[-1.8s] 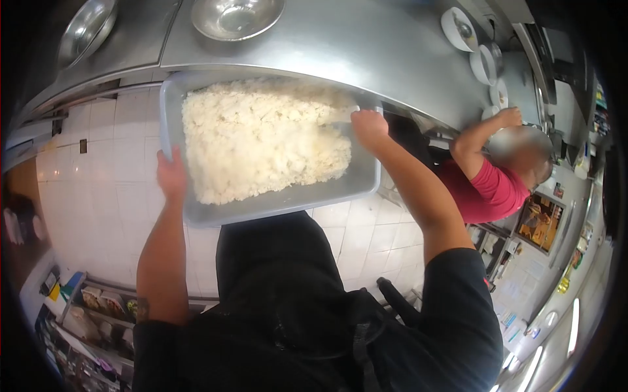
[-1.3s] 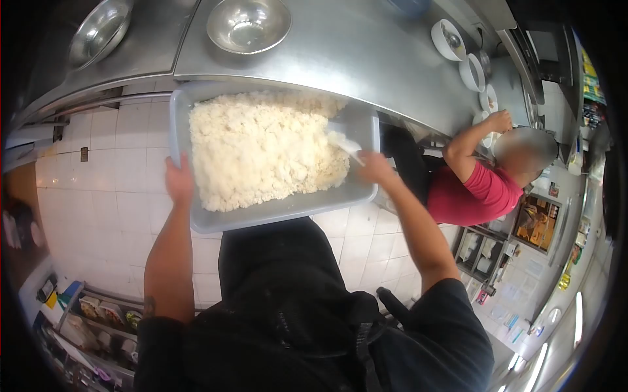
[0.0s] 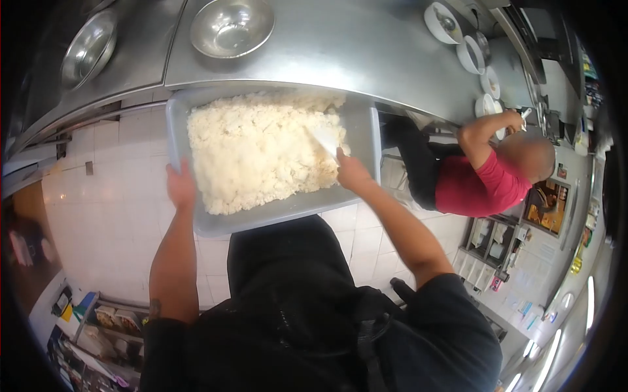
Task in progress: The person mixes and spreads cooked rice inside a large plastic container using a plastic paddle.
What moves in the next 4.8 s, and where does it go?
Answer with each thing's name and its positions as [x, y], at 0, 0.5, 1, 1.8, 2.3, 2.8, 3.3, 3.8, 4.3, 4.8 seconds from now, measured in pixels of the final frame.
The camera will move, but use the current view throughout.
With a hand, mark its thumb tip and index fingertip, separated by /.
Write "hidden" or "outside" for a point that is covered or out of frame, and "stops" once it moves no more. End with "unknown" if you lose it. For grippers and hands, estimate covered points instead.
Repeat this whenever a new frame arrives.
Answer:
white plastic rice paddle: [328, 142] [313, 122] [331, 112] [316, 148] [332, 115] [339, 163] [344, 162] [327, 148] [322, 125] [345, 117]
right hand: [343, 163]/[344, 142] [320, 144]/[322, 123] [333, 124]/[340, 106] [328, 165]/[326, 144] [337, 133]/[333, 122] [354, 179]/[346, 165] [355, 181]/[355, 161] [337, 164]/[336, 145] [332, 134]/[328, 123] [353, 138]/[355, 120]

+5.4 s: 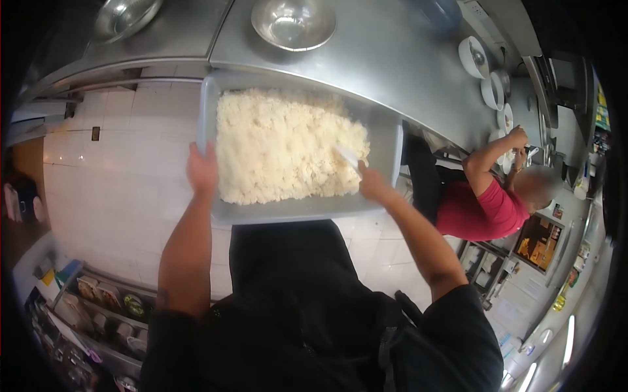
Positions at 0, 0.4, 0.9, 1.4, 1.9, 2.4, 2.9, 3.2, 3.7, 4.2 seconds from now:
white plastic rice paddle: [349, 158] [344, 140] [359, 129] [342, 142] [364, 162] [340, 161] [367, 178] [360, 171] [369, 170] [343, 165]
right hand: [362, 178]/[360, 156] [343, 161]/[345, 148] [370, 146]/[365, 127] [369, 152]/[352, 135] [386, 182]/[376, 158] [342, 176]/[347, 154] [383, 191]/[376, 178] [363, 189]/[366, 174] [394, 185]/[384, 172] [347, 184]/[345, 167]

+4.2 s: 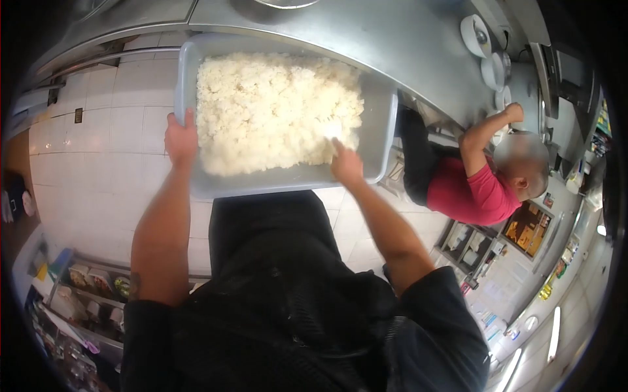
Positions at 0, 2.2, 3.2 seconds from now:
white plastic rice paddle: [333, 133] [342, 142] [368, 123]
right hand: [336, 153]/[335, 135] [347, 156]/[348, 151] [380, 142]/[376, 135]

